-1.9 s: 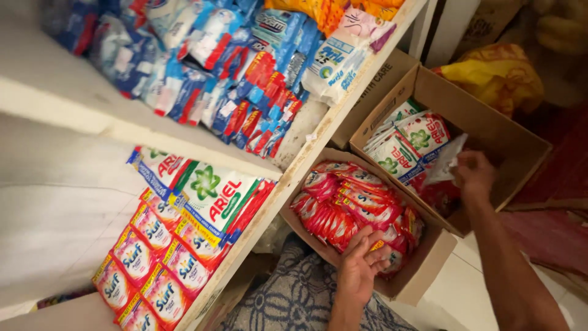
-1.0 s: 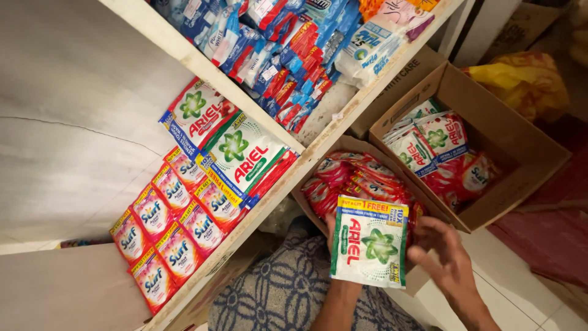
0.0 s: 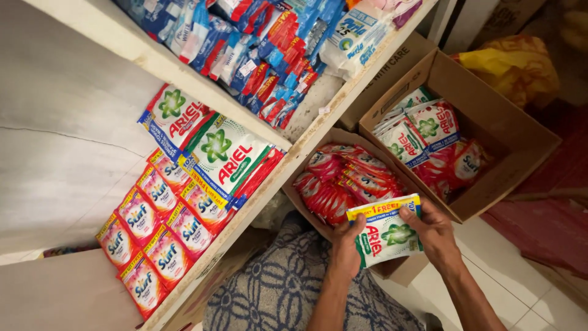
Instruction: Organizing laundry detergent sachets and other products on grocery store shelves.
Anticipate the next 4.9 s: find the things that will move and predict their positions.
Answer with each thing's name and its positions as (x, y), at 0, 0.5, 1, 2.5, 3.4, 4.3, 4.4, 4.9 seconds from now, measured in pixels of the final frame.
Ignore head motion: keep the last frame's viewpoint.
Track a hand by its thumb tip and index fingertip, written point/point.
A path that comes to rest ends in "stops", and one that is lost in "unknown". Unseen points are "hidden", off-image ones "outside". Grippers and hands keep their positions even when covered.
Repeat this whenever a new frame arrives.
green Ariel sachet with yellow strip: (387, 232) (394, 231) (397, 223) (378, 197) (361, 208) (259, 253) (240, 267) (205, 290)
green Ariel sachet with blue strip: (402, 144) (402, 144) (402, 144) (396, 136) (434, 145) (324, 249) (310, 260) (283, 277)
left hand: (359, 216)/(372, 216) (364, 222)/(381, 221) (387, 220)/(394, 217) (373, 201)/(372, 192) (345, 207)/(356, 197) (276, 268)/(278, 251) (255, 279)/(259, 261) (219, 305)/(223, 287)
right hand: (403, 210)/(399, 207) (396, 208)/(392, 205) (405, 159)/(400, 152) (406, 144)/(413, 127) (451, 148)/(446, 135) (326, 272)/(326, 233) (313, 288)/(314, 239) (292, 303)/(291, 249)

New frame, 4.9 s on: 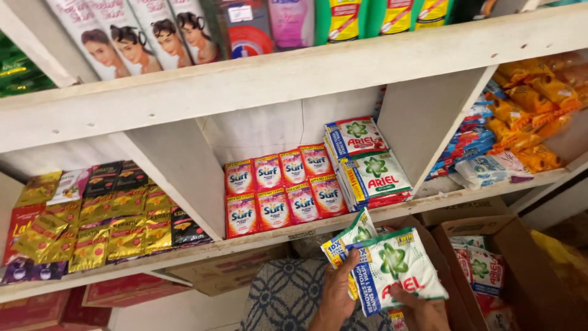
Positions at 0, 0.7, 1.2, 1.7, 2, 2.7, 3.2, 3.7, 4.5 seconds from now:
green Ariel sachet with yellow strip: (347, 241) (323, 256) (330, 268) (333, 271) (331, 270) (331, 268) (335, 263) (348, 270) (359, 283)
green Ariel sachet with blue strip: (397, 270) (388, 233) (388, 195) (379, 176) (375, 173) (377, 172) (375, 177) stops
left hand: (356, 255)/(358, 248) (308, 253)/(322, 246) (305, 259)/(325, 252) (307, 261)/(325, 255) (306, 260)/(327, 255) (305, 260)/(328, 255) (309, 256)/(329, 250) (319, 266)/(330, 259) (333, 281)/(340, 276)
right hand: (391, 291)/(404, 259) (390, 254)/(396, 235) (387, 211)/(392, 194) (382, 185)/(384, 178) (389, 183)/(389, 176) (392, 189)/(407, 180) (371, 214)/(369, 207) (376, 271)/(371, 260) (383, 298)/(383, 289)

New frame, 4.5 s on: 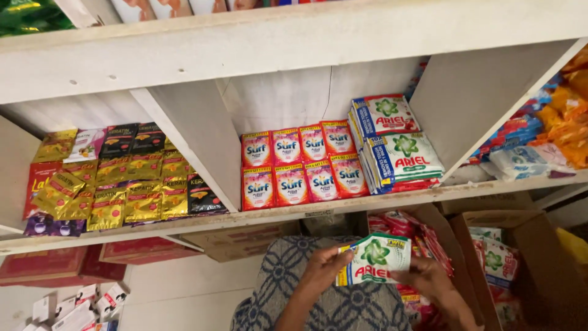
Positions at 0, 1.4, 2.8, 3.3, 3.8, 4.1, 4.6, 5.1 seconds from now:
green Ariel sachet with yellow strip: (374, 261) (410, 267) (386, 210) (400, 165) (407, 157) (404, 157) (405, 162) (405, 162)
left hand: (350, 256)/(356, 252) (358, 253)/(355, 248) (358, 217)/(357, 210) (371, 191)/(355, 166) (383, 183)/(378, 170) (384, 184)/(375, 168) (387, 187)/(371, 164) (389, 191)/(369, 167)
right hand: (396, 277)/(395, 268) (420, 266)/(417, 255) (394, 231)/(395, 221) (414, 177)/(412, 167) (419, 172)/(416, 162) (422, 176)/(419, 172) (425, 180)/(428, 177) (424, 200)/(431, 185)

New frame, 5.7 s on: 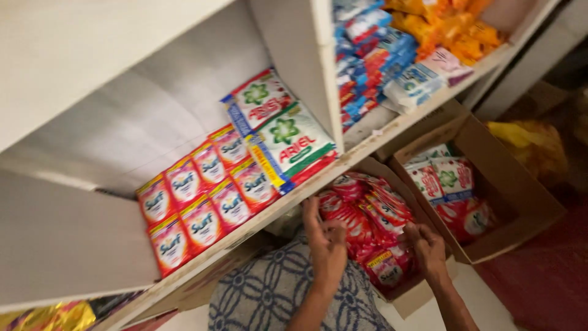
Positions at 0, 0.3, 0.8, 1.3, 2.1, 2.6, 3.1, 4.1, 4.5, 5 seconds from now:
red Ariel sachet: (424, 181) (424, 181) (424, 181) (424, 181) (424, 181) (424, 181) (419, 183) (421, 194) (409, 188) (411, 185)
left hand: (343, 221)/(315, 200) (398, 243)/(381, 221) (394, 225)/(399, 216) (392, 223)/(397, 216) (393, 224)/(399, 218) (395, 224)/(400, 217) (396, 224)/(401, 217) (387, 225)/(391, 219) (388, 222)/(393, 215) (390, 218)/(395, 211)
right hand: (410, 225)/(405, 234) (453, 215)/(450, 213) (441, 201)/(445, 194) (427, 199)/(440, 186) (430, 198)/(439, 185) (430, 195)/(440, 184) (429, 193)/(436, 190) (432, 197)/(429, 199) (413, 191)/(423, 183) (416, 188)/(419, 184)

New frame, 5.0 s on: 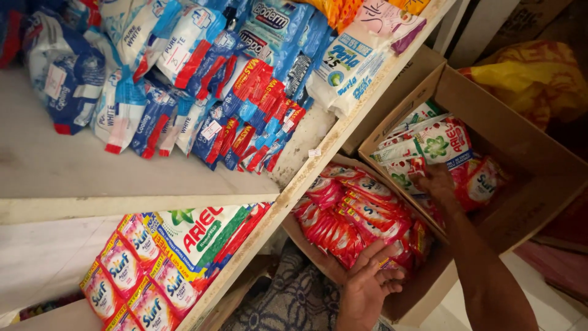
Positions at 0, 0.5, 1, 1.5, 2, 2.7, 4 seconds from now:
red Ariel sachet: (407, 176) (436, 163) (421, 228) (389, 263) (383, 257) (384, 250) (336, 325)
green Ariel sachet with yellow strip: hidden (407, 174) (407, 174) (407, 174) (407, 174) (402, 166) outside
left hand: (372, 260)/(380, 242) (369, 263)/(377, 245) (365, 271)/(377, 248) (368, 279)/(369, 256) (364, 266)/(372, 246) (361, 254)/(375, 238) outside/(323, 311)
right hand: (412, 178)/(417, 171) (442, 175)/(450, 166) (443, 249)/(445, 233) (414, 298)/(418, 263) (436, 181)/(441, 159) (410, 180)/(411, 172) (411, 309)/(409, 266)

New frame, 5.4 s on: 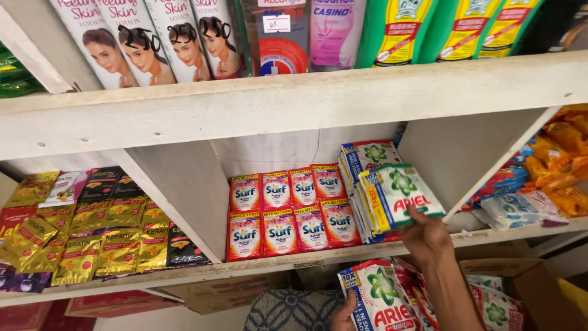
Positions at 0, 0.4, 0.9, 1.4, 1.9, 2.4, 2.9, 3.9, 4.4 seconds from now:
red Ariel sachet: (381, 299) (369, 293) (369, 290) (368, 287) (367, 255) (375, 254) (375, 278) (376, 290) (387, 246)
green Ariel sachet with yellow strip: (401, 195) (391, 166) (379, 159) (373, 158) (373, 158) (374, 157) (373, 158) (382, 160) (382, 160)
left hand: (351, 290)/(368, 282) (340, 285)/(358, 278) (339, 286)/(355, 278) (339, 278)/(360, 270) (344, 246)/(365, 239) (349, 243)/(373, 239) (351, 266)/(374, 258) (350, 275)/(373, 269) (361, 241)/(376, 239)
right hand: (412, 206)/(413, 197) (397, 171)/(396, 168) (386, 162)/(382, 163) (384, 160)/(379, 160) (391, 163)/(387, 163) (392, 166)/(386, 168) (395, 170)/(396, 158) (406, 227)/(403, 216) (426, 258)/(423, 239)

